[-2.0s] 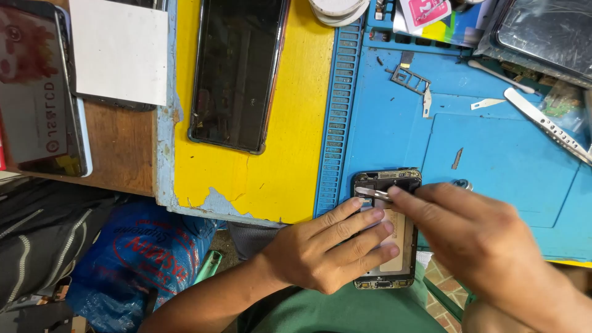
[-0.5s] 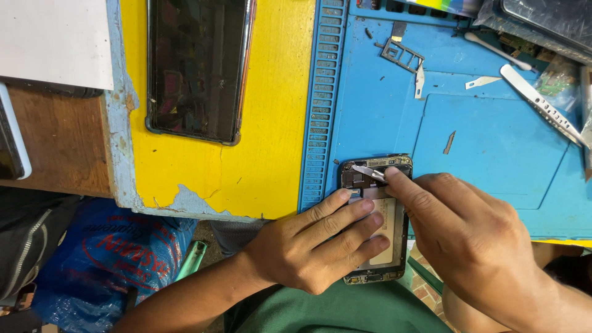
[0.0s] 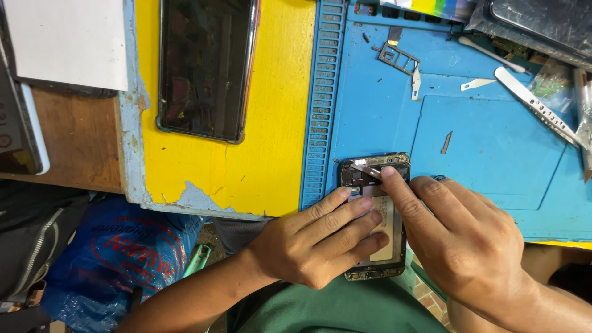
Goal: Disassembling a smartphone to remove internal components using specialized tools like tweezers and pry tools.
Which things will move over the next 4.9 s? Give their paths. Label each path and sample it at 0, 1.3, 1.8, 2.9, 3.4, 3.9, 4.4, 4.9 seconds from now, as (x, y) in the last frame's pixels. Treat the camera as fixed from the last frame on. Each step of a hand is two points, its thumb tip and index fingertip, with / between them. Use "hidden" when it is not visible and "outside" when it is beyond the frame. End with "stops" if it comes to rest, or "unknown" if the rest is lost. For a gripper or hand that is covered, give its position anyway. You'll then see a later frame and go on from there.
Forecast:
metal pry tool: (377, 174) (372, 171) (482, 190) (484, 97) (468, 135) (449, 182) (423, 241) (425, 241)
left hand: (371, 247)/(384, 234) (369, 251)/(384, 238) (366, 255)/(387, 243) (313, 314)/(328, 312) (346, 291)/(361, 293) (321, 317)/(334, 309) (392, 169)/(383, 147) (400, 151)/(380, 149)
right hand: (419, 192)/(388, 172) (418, 191)/(387, 174) (476, 200)/(485, 185) (461, 124)/(470, 114) unknown

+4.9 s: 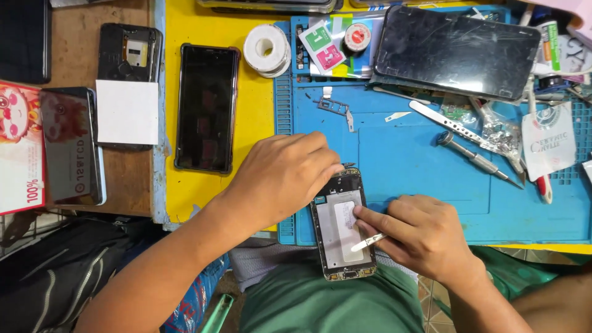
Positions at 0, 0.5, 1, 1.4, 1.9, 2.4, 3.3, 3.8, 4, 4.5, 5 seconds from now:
metal pry tool: (372, 240) (373, 240) (372, 239) (373, 237) (374, 237) (372, 238) (365, 235) (362, 225) (366, 221) (372, 222) (364, 230)
left hand: (338, 169)/(326, 170) (313, 174)/(302, 185) (316, 171)/(309, 174) (319, 181)/(307, 180) (300, 171)/(300, 183) (308, 165)/(309, 179) (303, 167)/(311, 168) (305, 166)/(299, 177) (306, 170)/(293, 174) (177, 257)/(185, 265) (190, 251)/(188, 255)
right hand: (363, 226)/(357, 211) (364, 225)/(358, 208) (363, 222)/(357, 207) (362, 224)/(357, 206) (363, 225)/(358, 206) (361, 227)/(356, 208) (354, 224)/(361, 215) (359, 218)/(374, 218) (362, 216)/(378, 216) (364, 215)/(376, 212) (355, 221)/(359, 210)

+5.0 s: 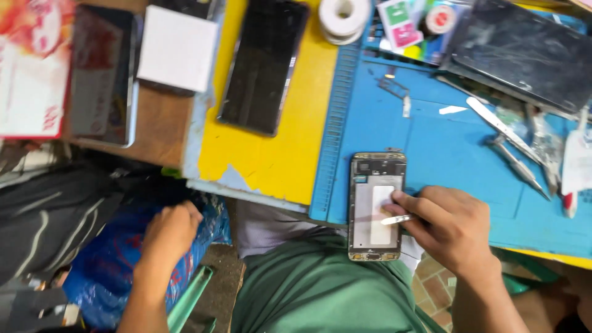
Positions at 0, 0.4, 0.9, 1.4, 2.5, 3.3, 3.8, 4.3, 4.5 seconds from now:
left hand: (197, 217)/(193, 221) (349, 180)/(342, 169) (355, 161)/(343, 157) (356, 158)/(344, 173) (346, 167)/(333, 173) (342, 157)/(344, 165) (339, 154)/(339, 165) (336, 143)/(333, 147) (288, 197)/(272, 203)

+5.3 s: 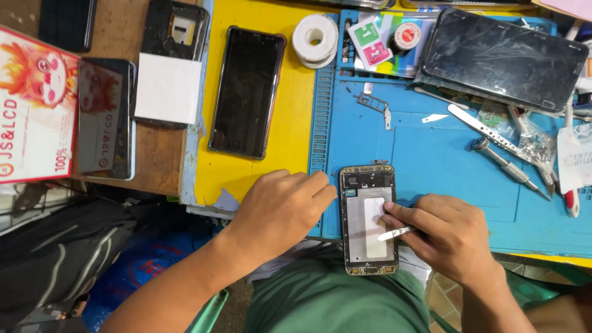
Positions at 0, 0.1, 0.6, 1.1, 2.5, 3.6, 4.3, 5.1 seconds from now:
metal pry tool: (399, 232) (395, 232) (422, 235) (436, 239) (436, 238) (443, 231) (437, 234) (439, 170)
left hand: (313, 189)/(314, 204) (314, 186)/(317, 202) (334, 186)/(337, 173) (321, 185)/(319, 191) (307, 195)/(305, 203) (173, 227)/(159, 243) (186, 252)/(181, 257) (320, 194)/(317, 189)
right hand: (387, 220)/(387, 204) (390, 219)/(391, 203) (411, 210)/(414, 207) (424, 209)/(425, 210) (421, 210)/(423, 212) (421, 203)/(425, 208) (421, 209)/(423, 214) (471, 180)/(466, 156)

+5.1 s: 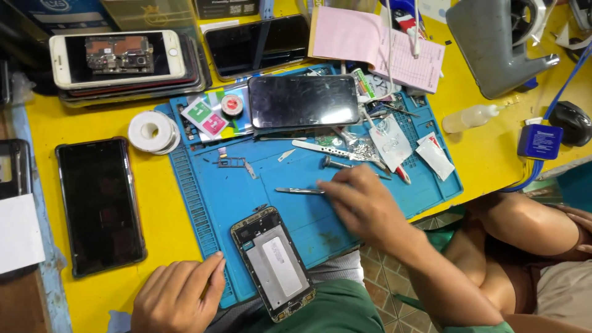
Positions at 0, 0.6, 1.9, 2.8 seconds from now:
perforated silver tweezers: (328, 150) hidden (257, 236) (249, 244)
left hand: (221, 261)/(217, 258) (206, 264)/(207, 264) (185, 265)/(187, 272) (190, 263)/(190, 266)
right hand: (334, 192)/(321, 176) (323, 168)/(324, 155) (241, 249)/(236, 241) (232, 255)/(226, 246)

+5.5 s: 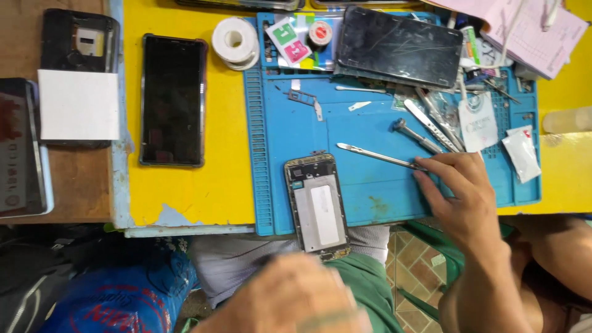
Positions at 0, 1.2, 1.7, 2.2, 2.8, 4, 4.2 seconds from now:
opened smartphone frame: (316, 206) (316, 206) (316, 206) (316, 206) (316, 169) stops
metal pry tool: (384, 158) (357, 110) (339, 107) (320, 105) (342, 194) (337, 194) (335, 192)
left hand: (336, 332)/(352, 301) (314, 148)/(308, 134) (327, 100)/(320, 100) (307, 113)/(295, 110) (285, 177)/(293, 147) (288, 148)/(277, 160) (289, 148)/(276, 161)
right hand: (419, 175)/(419, 158) (371, 98)/(365, 95) (329, 114)/(322, 85) (342, 117)/(328, 107) (330, 208)/(320, 200) stops

